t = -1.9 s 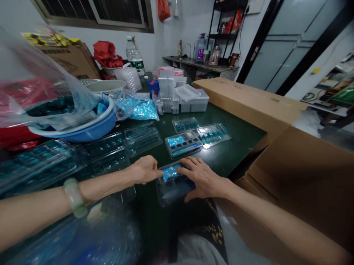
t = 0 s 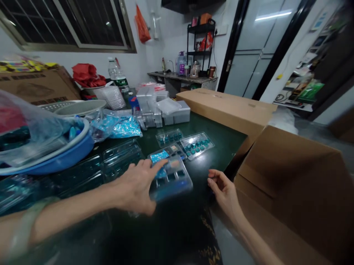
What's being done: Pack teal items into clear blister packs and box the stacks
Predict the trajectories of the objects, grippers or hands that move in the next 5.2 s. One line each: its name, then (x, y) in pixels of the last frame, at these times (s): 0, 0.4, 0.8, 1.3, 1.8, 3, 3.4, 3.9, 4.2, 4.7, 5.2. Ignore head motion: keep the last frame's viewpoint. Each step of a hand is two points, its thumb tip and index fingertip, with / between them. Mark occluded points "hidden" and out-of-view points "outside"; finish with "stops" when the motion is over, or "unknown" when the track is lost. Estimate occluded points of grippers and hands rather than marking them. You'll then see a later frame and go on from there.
blister pack with blue pen and sachet: (169, 180) (193, 133) (170, 158) (164, 162) stops
clear blister tray with teal pieces: (197, 145) (197, 145) (196, 144) (199, 146) (208, 185) (165, 207) (152, 214) (69, 215) (33, 220) (38, 212) outside
blister pack with blue pen and sachet: hidden hidden hidden hidden outside (83, 194) (89, 206) (67, 220) (46, 233) outside outside
left hand: (154, 203)/(166, 158) (188, 146)/(186, 121) (165, 171)/(168, 145) (146, 162)/(145, 144) outside/(23, 218) (85, 218)/(94, 175) (93, 222)/(101, 175) outside/(29, 219) outside outside unknown
right hand: (210, 179)/(209, 172) (216, 168)/(215, 164) (203, 151)/(201, 152) (205, 155)/(204, 157) (218, 210)/(214, 205) (178, 227)/(173, 230) (164, 237)/(159, 239) (67, 262)/(56, 264) (66, 219)/(41, 195) (80, 198)/(58, 193) (26, 240)/(9, 226)

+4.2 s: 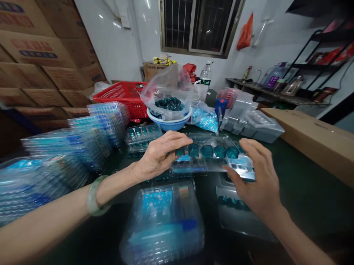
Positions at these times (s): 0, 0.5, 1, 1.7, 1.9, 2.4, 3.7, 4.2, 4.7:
clear blister tray with teal pieces: (208, 153) (194, 147) (176, 138) (192, 141) (195, 154) hidden hidden hidden hidden
blister pack with blue pen and sachet: (191, 162) (188, 163) (188, 163) (188, 163) (196, 161) (193, 161) (259, 163) (251, 166) (251, 166)
clear blister tray with teal pieces: (239, 210) (239, 210) (239, 210) (239, 210) (239, 210) (239, 210) (268, 204) (273, 203) hidden
left hand: (179, 152)/(194, 142) (175, 144)/(176, 125) (165, 140)/(166, 117) (195, 144)/(192, 128) (204, 170)/(200, 145) (198, 180)/(201, 153) (272, 180)/(271, 152) (218, 177)/(218, 165) (192, 162)/(185, 138)
right hand: (231, 164)/(239, 144) (220, 155)/(213, 145) (193, 160)/(191, 148) (215, 165)/(214, 156) (223, 172)/(222, 164) (223, 178)/(220, 169) (268, 231)/(262, 223) (262, 220)/(258, 221) (216, 197)/(212, 197)

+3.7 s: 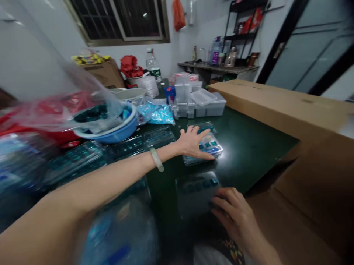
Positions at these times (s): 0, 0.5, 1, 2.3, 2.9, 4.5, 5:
clear blister tray with teal pieces: (198, 193) (176, 206) hidden outside hidden hidden hidden
blister pack with blue pen and sachet: (109, 248) (109, 248) (109, 248) (108, 257) (105, 251) (203, 143) (223, 137)
left hand: (213, 159)/(211, 130) (145, 189)/(152, 171) (35, 219)/(82, 164) outside outside/(100, 223) unknown
right hand: (218, 208)/(214, 202) (206, 205)/(203, 207) (113, 233)/(98, 242) (108, 217)/(108, 221) (131, 198)/(129, 191) (216, 152)/(213, 147) (233, 152)/(240, 146)

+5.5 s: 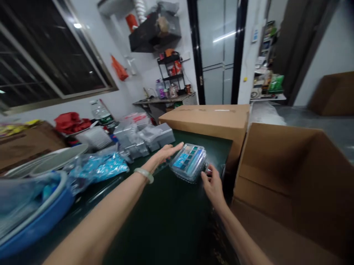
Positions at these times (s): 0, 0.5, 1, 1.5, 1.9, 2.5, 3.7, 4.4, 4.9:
clear blister tray with teal pieces: (161, 165) (161, 166) (144, 193) outside outside outside hidden hidden hidden
blister pack with blue pen and sachet: hidden outside outside outside outside outside hidden outside (181, 156)
right hand: (204, 173)/(208, 165) (155, 185)/(153, 182) (127, 222)/(131, 222) unknown

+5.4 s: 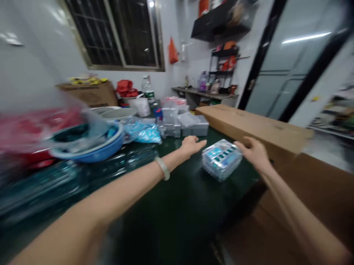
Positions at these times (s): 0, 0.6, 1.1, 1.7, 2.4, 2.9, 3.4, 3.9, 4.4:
blister pack with blue pen and sachet: hidden outside outside (161, 204) (162, 209) (162, 209) (162, 209) (162, 209) (171, 196)
clear blister tray with teal pieces: (132, 170) (132, 170) (132, 170) (137, 164) (134, 172) (161, 191) (153, 172) (177, 177) hidden

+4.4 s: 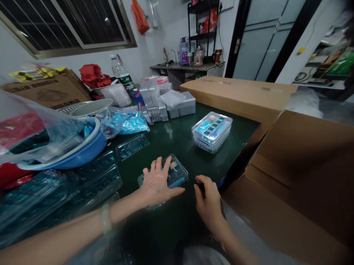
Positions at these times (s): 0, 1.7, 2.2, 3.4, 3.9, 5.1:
blister pack with blue pen and sachet: (165, 179) (212, 129) stops
clear blister tray with teal pieces: (132, 146) (131, 148) (156, 162) (162, 171) (162, 171) (156, 151)
blister pack with blue pen and sachet: outside outside outside outside (118, 212) (161, 193)
left hand: (182, 189)/(172, 157) (131, 151)/(128, 142) (158, 178)/(153, 156) outside/(75, 241) (71, 222)/(89, 210) (139, 190)/(132, 182)
right hand: (198, 187)/(196, 179) (192, 192)/(192, 184) (186, 195)/(187, 187) (103, 261)/(114, 228) (145, 203)/(148, 189) (171, 158)/(172, 161)

